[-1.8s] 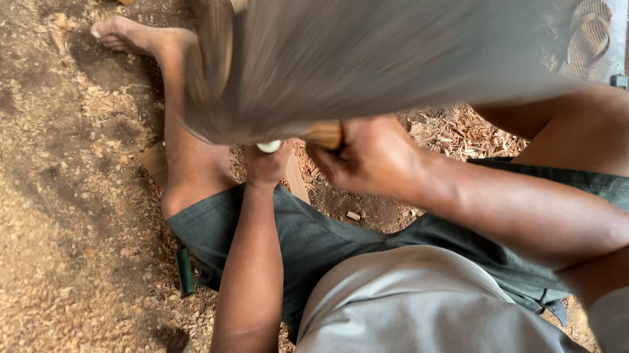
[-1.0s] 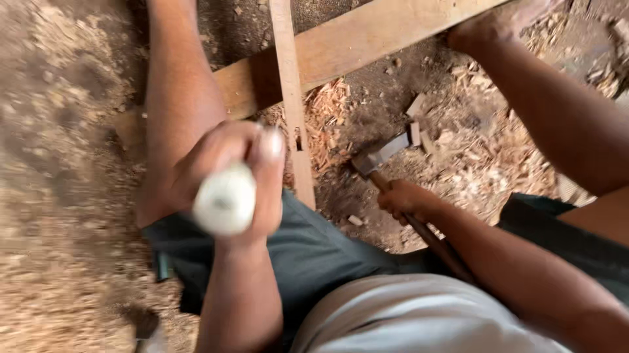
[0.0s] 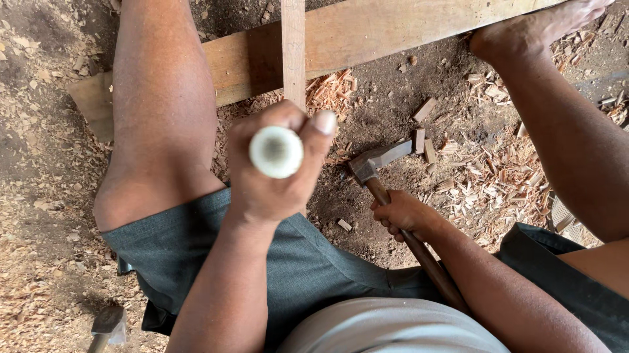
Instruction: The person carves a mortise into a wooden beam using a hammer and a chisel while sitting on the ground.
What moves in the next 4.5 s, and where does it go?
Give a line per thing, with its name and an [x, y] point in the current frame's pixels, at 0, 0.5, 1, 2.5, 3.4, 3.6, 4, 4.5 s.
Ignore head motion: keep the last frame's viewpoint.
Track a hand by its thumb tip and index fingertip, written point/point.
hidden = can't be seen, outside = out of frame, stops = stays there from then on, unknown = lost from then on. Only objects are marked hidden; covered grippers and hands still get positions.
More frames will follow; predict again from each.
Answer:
chisel with white handle: [277, 152] [293, 128] [303, 135] [201, 219] [220, 148] [232, 154] [291, 164] hidden
adze-like hammer with wooden handle: [384, 199] [481, 188] [472, 220] [388, 185] [386, 199] [384, 198] [387, 197] [414, 198]
left hand: [324, 118]/[296, 156] [337, 108]/[317, 133] [339, 124]/[330, 130] [293, 140]/[266, 170] [253, 115]/[258, 132] [272, 120]/[267, 145] [338, 129]/[304, 160] [337, 143]/[340, 132]
right hand: [375, 217]/[376, 212] [439, 203]/[479, 174] [450, 256]/[481, 233] [377, 203]/[380, 202] [379, 217]/[380, 215] [379, 216]/[380, 215] [377, 211]/[379, 207] [417, 204]/[421, 177]

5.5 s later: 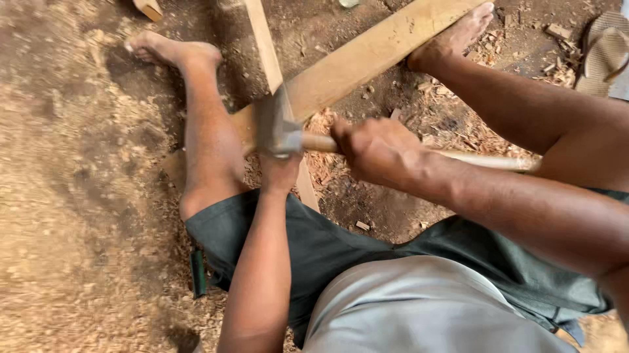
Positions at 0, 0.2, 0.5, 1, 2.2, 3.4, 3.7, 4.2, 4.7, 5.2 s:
chisel with white handle: hidden [272, 145] [275, 128] [247, 104] [258, 101] [261, 91] [273, 88] [270, 87] [251, 95] [261, 99]
adze-like hammer with wooden handle: [334, 145] [356, 142] [383, 181] [385, 181] [380, 181] [380, 180] [379, 181] [379, 182] [379, 181] [376, 146]
left hand: [300, 143]/[293, 137] [295, 132]/[289, 138] [294, 111]/[286, 129] [268, 83]/[267, 106] [280, 79]/[275, 103] [284, 73]/[281, 88] [295, 75]/[290, 85] [292, 72]/[292, 80] [275, 77]/[272, 97] [285, 80]/[280, 98]
right hand: [336, 143]/[335, 139] [367, 155]/[365, 145] [379, 193]/[381, 188] [381, 194]/[383, 193] [379, 195]/[381, 192] [377, 195]/[380, 193] [376, 194]/[381, 193] [377, 196]/[381, 193] [378, 196]/[381, 193] [372, 163]/[374, 156]

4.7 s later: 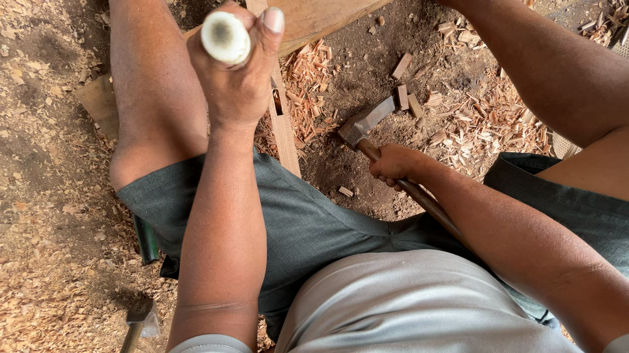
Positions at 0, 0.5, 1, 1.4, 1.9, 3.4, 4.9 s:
chisel with white handle: [229, 43] [245, 52] [254, 85] [261, 109] [230, 147] [265, 109] [282, 73]
adze-like hammer with wooden handle: [377, 158] [388, 125] [343, 92] [388, 123] [378, 145] [383, 105] [393, 107]
left hand: [271, 17]/[262, 49] [286, 25]/[275, 52] [287, 67]/[282, 56] [302, 91]/[281, 104] [272, 113]/[234, 117] [304, 109]/[283, 113] [314, 85]/[305, 77]
right hand: [374, 175]/[377, 171] [382, 147]/[383, 136] [368, 91]/[364, 83] [377, 139]/[384, 136] [370, 160]/[370, 157] [368, 130]/[376, 112] [364, 112]/[365, 97]

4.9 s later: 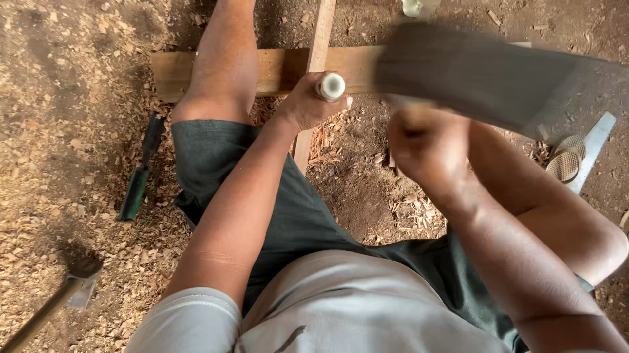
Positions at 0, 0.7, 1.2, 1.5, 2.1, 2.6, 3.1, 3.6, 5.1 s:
chisel with white handle: [328, 87] [274, 157] [304, 147] [308, 143] [305, 141] [307, 124] [311, 104] [314, 88] [306, 119]
adze-like hammer with wooden handle: [415, 120] [361, 191] [365, 190] [364, 189] [363, 191] [370, 163] [376, 112] [423, 112] [362, 190]
left hand: [349, 103]/[343, 97] [322, 118]/[309, 130] [328, 140]/[316, 147] [333, 138]/[320, 142] [335, 140]/[322, 141] [337, 119]/[321, 119] [344, 88]/[339, 83] [339, 98]/[336, 96] [337, 111]/[321, 115]
right hand: [394, 118]/[398, 108] [352, 199]/[355, 199] [355, 201]/[356, 200] [354, 201]/[356, 200] [354, 202]/[356, 202] [360, 173]/[363, 178] [383, 107]/[385, 100] [400, 108]/[410, 105] [356, 202]/[358, 201]

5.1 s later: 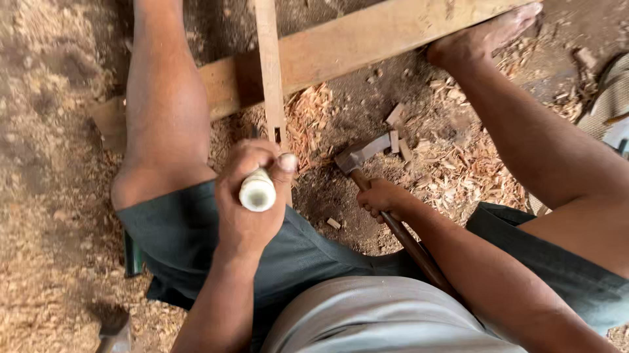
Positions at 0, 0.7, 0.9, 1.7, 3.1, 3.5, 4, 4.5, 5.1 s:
chisel with white handle: [258, 180] [277, 196] [277, 196] [268, 196] [268, 117] [271, 111] [274, 105] [276, 110] [282, 108]
adze-like hammer with wooden handle: [367, 188] [369, 191] [368, 191] [369, 192] [378, 198] [367, 170] [367, 206] [482, 301] [422, 201]
left hand: [293, 158]/[275, 169] [312, 181]/[293, 191] [311, 181]/[293, 191] [304, 179]/[285, 189] [301, 106]/[290, 96] [306, 107]/[298, 96] [303, 106]/[295, 107] [307, 110]/[297, 112] [313, 111]/[305, 111]
right hand: [362, 204]/[364, 200] [363, 208]/[364, 205] [362, 208]/[363, 205] [363, 207]/[364, 204] [364, 149]/[361, 144] [372, 141]/[376, 141] [350, 156]/[357, 164] [393, 163]/[403, 207] [369, 116]/[360, 118]

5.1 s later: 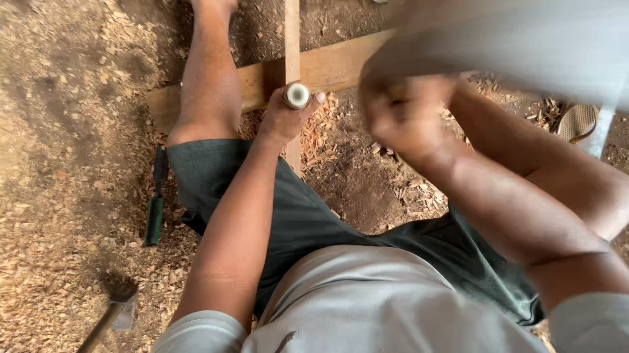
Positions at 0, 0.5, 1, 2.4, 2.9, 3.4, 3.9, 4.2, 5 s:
chisel with white handle: [296, 96] [286, 112] [227, 92] [419, 161] [503, 153] [505, 160] [506, 157] [505, 161] [499, 159]
adze-like hammer with wooden handle: [398, 93] [367, 172] [355, 182] [379, 188] stops
narrow wooden beam with mortise: [293, 69] [293, 69] [293, 69] [293, 69] [279, 69] [269, 60] [275, 65] [274, 71] [262, 76]
left hand: [321, 99]/[314, 101] [307, 105]/[299, 116] [256, 53]/[252, 74] [372, 173]/[372, 133] [286, 151]/[266, 147] [280, 158]/[265, 157] [296, 156]/[265, 148] [286, 124]/[267, 139] [279, 144]/[245, 139]
right hand: [364, 69]/[357, 72] [357, 183]/[360, 184] [349, 194]/[351, 195] [393, 162]/[395, 177] [475, 126]/[465, 155] [473, 139]/[463, 160] [476, 136]/[465, 159] [473, 140]/[466, 162] [459, 149]/[456, 175]

